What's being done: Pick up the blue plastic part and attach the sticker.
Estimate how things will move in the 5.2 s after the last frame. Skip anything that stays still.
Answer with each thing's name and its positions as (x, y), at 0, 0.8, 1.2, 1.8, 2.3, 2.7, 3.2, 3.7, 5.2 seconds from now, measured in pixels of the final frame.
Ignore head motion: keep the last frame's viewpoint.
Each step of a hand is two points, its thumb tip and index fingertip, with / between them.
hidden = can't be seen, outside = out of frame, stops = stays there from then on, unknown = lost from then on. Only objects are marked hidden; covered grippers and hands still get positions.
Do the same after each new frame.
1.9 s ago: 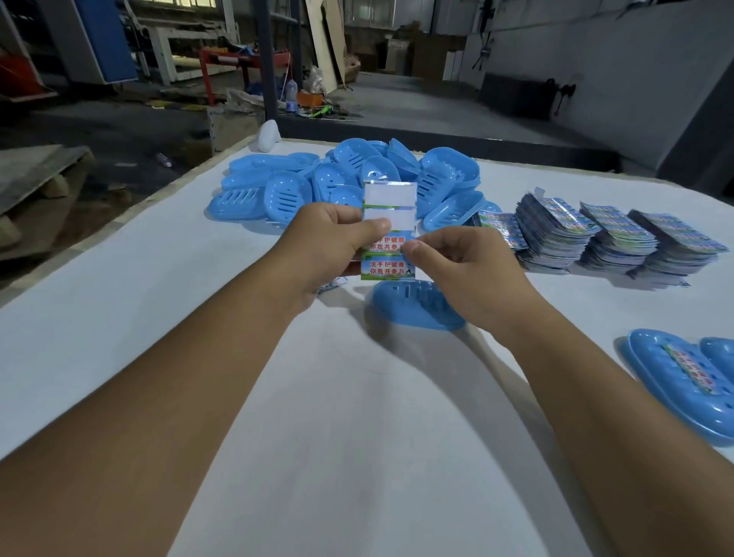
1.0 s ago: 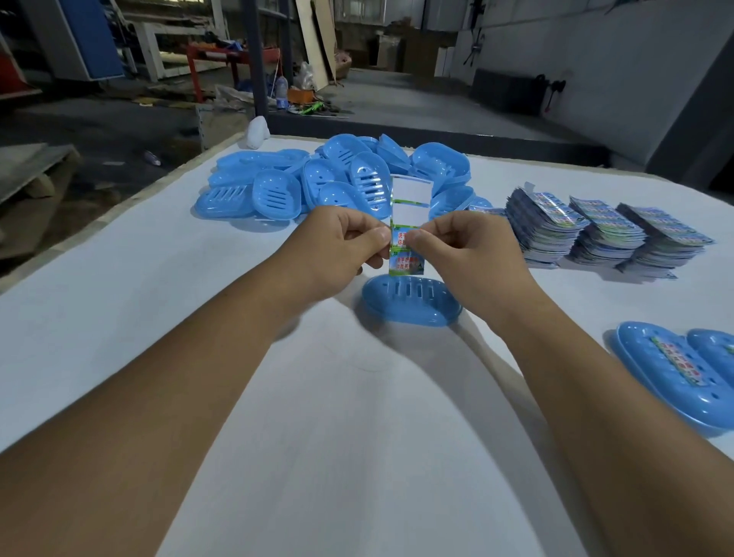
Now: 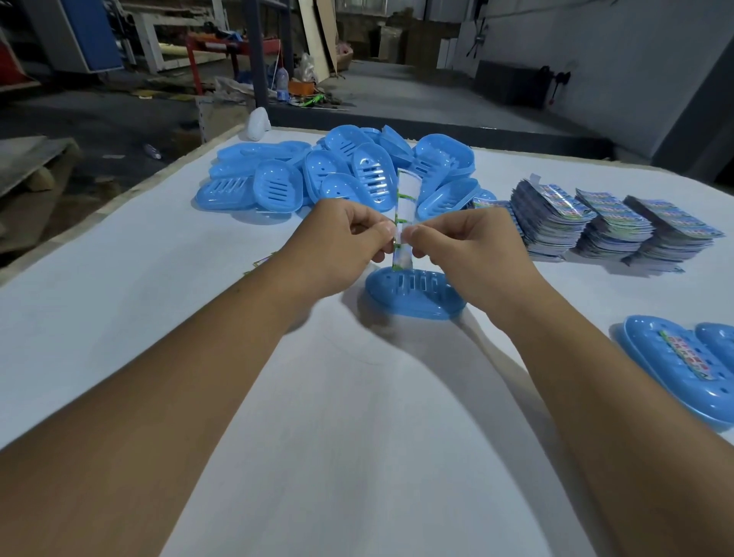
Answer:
partly used sticker backing sheet: (405, 221) (347, 238) (312, 267) hidden hidden hidden (300, 264) stops
colorful sticker with red lettering: (404, 235) (419, 231) (413, 240) (404, 244) (402, 239) (405, 240) (413, 264) (414, 277) (419, 279)
colorful sticker with red lettering: (403, 258) (347, 263) (303, 289) hidden hidden hidden hidden hidden hidden
left hand: (387, 222)/(394, 238) (322, 228)/(306, 249) (297, 239)/(271, 248) (407, 238)/(399, 251) (400, 233)/(392, 246) (390, 230)/(378, 244) (394, 254)/(373, 274) (398, 264)/(382, 280) (380, 253)/(371, 265)
right hand: (403, 225)/(405, 246) (429, 223)/(433, 245) (422, 231)/(428, 252) (402, 234)/(412, 246) (402, 226)/(400, 246) (412, 232)/(421, 250) (422, 255)/(446, 273) (420, 275)/(457, 284) (428, 266)/(435, 260)

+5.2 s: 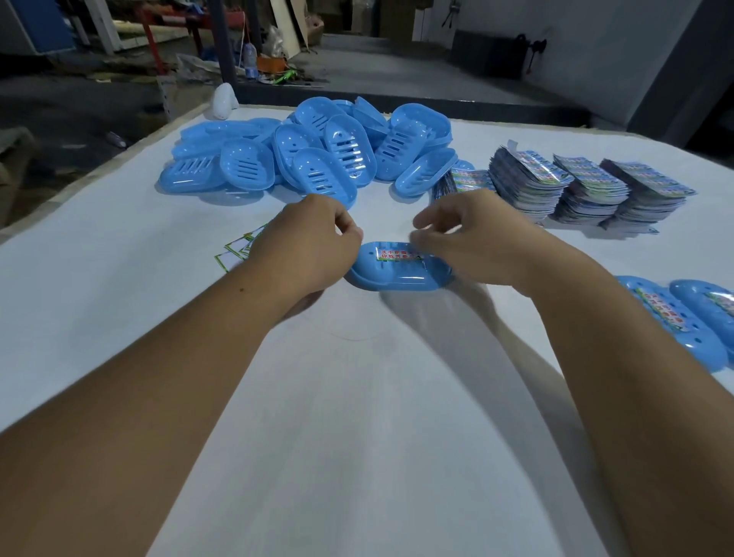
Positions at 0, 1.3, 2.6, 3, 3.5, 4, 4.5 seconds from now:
blue slotted plastic soap dish: (399, 265) (641, 310) (661, 324) stops
blue slotted plastic soap dish: (323, 177) (323, 177) (323, 177) (323, 177) (332, 186) (394, 248) (385, 262)
colorful sticker with red lettering: (398, 253) (635, 305) (667, 310) stops
left hand: (357, 227)/(349, 241) (373, 226)/(356, 237) (295, 204)/(289, 211) (296, 204)/(301, 204) (306, 219)/(310, 175) (388, 277)/(382, 216) (384, 272)/(378, 223)
right hand: (407, 238)/(414, 232) (587, 304)/(619, 257) (339, 222)/(343, 190) (342, 210)/(334, 208) (369, 194)/(361, 201) (428, 210)/(411, 229) (441, 192)/(426, 216)

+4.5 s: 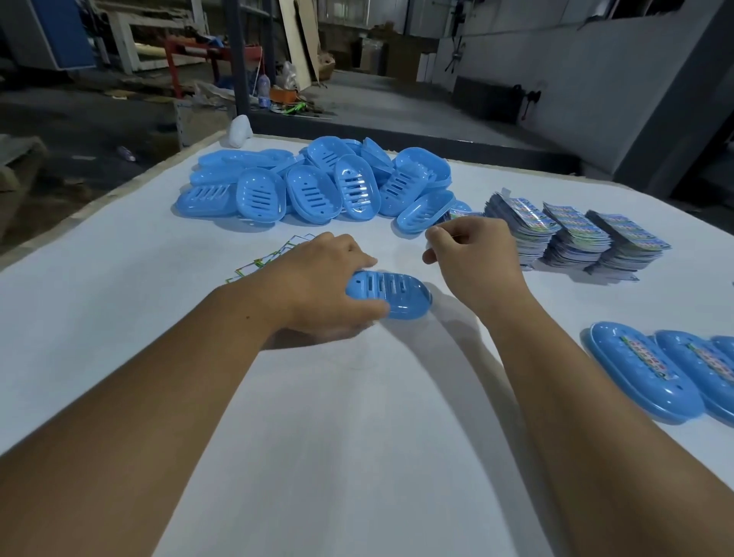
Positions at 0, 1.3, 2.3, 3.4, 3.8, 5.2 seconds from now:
partly used sticker backing sheet: hidden (309, 243) (385, 220) (361, 229) (332, 232) hidden
colorful sticker with red lettering: hidden (299, 276) (385, 251) (379, 253) (388, 254) (376, 248)
left hand: (385, 305)/(381, 257) (293, 223)/(301, 193) (366, 244)/(359, 198) (333, 245)/(333, 211) (300, 239)/(300, 213) (376, 236)/(373, 248)
right hand: (440, 233)/(426, 254) (420, 234)/(409, 254) (400, 224)/(403, 244) (392, 240)/(391, 266) (392, 245)/(391, 265) (381, 233)/(386, 251)

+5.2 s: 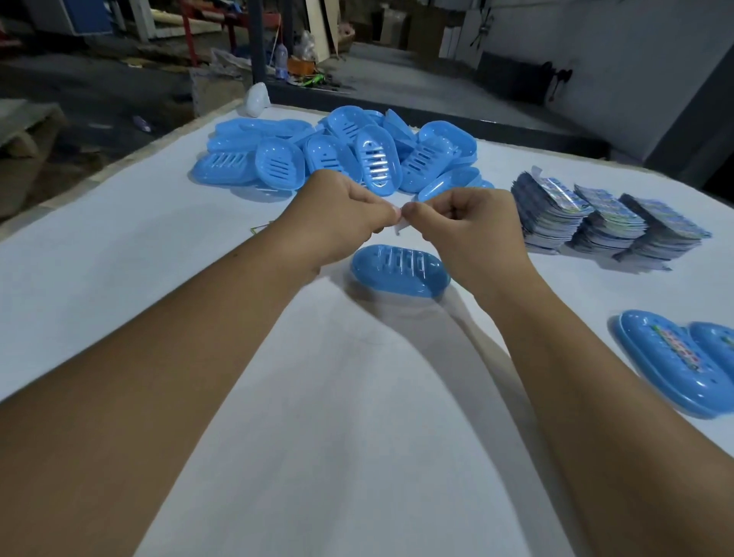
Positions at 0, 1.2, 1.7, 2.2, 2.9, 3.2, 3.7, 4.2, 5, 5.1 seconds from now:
blue slotted plastic soap dish: (399, 270) (399, 270) (399, 270) (399, 270) (399, 270) (399, 270) (398, 268) (529, 285) (692, 348) (693, 347)
colorful sticker with red lettering: (400, 221) (401, 215) (400, 252) (400, 257) (398, 258) (398, 259) (402, 261) (524, 280) (659, 335) (661, 335)
left hand: (400, 208)/(395, 221) (388, 205)/(380, 219) (393, 243)/(378, 256) (390, 242)/(373, 258) (400, 248)/(374, 254) (385, 247)/(369, 249) (363, 225)/(368, 228) (370, 229)/(368, 232) (372, 232)/(369, 219) (382, 232)/(381, 220)
right hand: (406, 205)/(410, 224) (416, 213)/(428, 238) (409, 243)/(445, 262) (411, 249)/(440, 266) (398, 250)/(437, 269) (407, 251)/(435, 266) (376, 292)/(387, 236) (478, 283)/(512, 258) (614, 327)/(635, 300) (612, 326)/(634, 300)

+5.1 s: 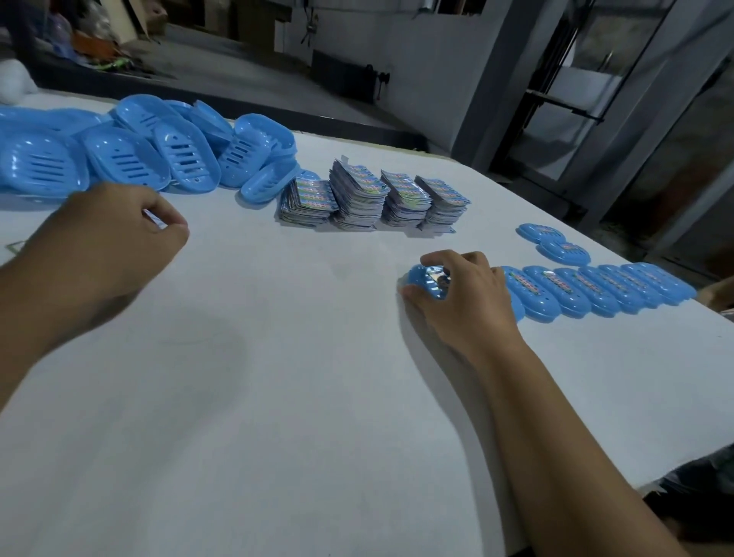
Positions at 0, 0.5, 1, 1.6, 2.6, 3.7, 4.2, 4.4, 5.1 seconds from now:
blue slotted plastic soap dish: (445, 284) (420, 281) stops
blue slotted plastic soap dish: (126, 158) (126, 158) (126, 158) (124, 157) (204, 215) (222, 263) stops
sheet of colorful stickers: (314, 194) (314, 194) (314, 194) (314, 194) (314, 194) (311, 192) (310, 189) (311, 187) (179, 191)
left hand: (185, 228)/(185, 216) (184, 233)/(175, 241) (161, 226)/(160, 234) (145, 183)/(141, 182) (149, 194)/(163, 193) (211, 240)/(212, 234) (205, 232)/(208, 228) (201, 222)/(206, 226) (149, 189)/(162, 206)
right hand: (408, 281)/(422, 258) (304, 249)/(307, 239) (214, 232)/(215, 226) (211, 228)/(214, 221) (194, 248)/(208, 189) (321, 213)/(305, 223) (312, 201)/(326, 224) (321, 173)/(324, 197) (193, 186)/(205, 208)

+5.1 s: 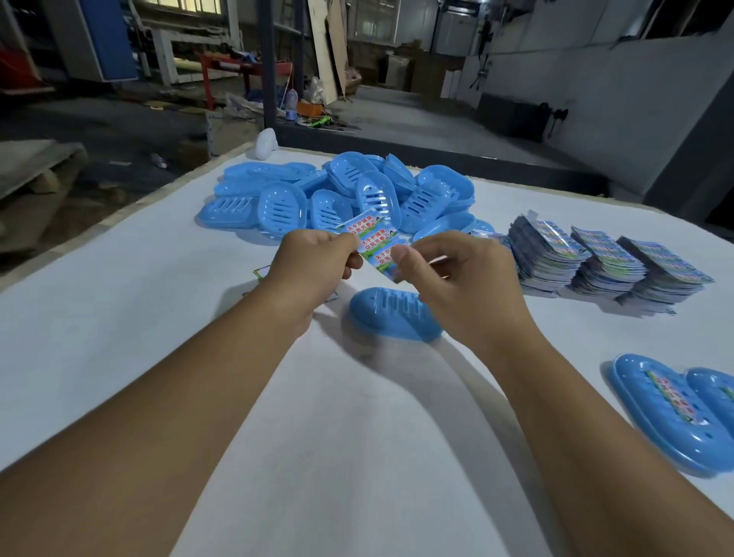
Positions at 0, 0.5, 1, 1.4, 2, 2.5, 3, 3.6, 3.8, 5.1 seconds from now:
sheet of colorful stickers: (378, 245) (423, 277) (418, 282) (418, 292) (354, 279) (289, 289) hidden hidden hidden (273, 286)
colorful sticker with red lettering: (362, 226) (412, 242) (411, 246) (405, 248) (405, 246) (414, 251) (399, 261) (402, 259) (399, 250) (399, 295)
left hand: (354, 240)/(362, 255) (381, 242)/(384, 262) (385, 240)/(385, 264) (396, 247)/(399, 267) (321, 229)/(327, 251) (268, 243)/(260, 258) (408, 258)/(389, 271) (400, 255)/(400, 268) (403, 243)/(394, 268) (388, 280)/(367, 296)
right hand: (397, 245)/(401, 265) (441, 235)/(432, 254) (426, 241)/(436, 258) (406, 245)/(403, 264) (420, 245)/(416, 260) (423, 244)/(427, 262) (404, 249)/(415, 267) (397, 249)/(402, 263) (389, 262)/(394, 262) (407, 293)/(436, 307)

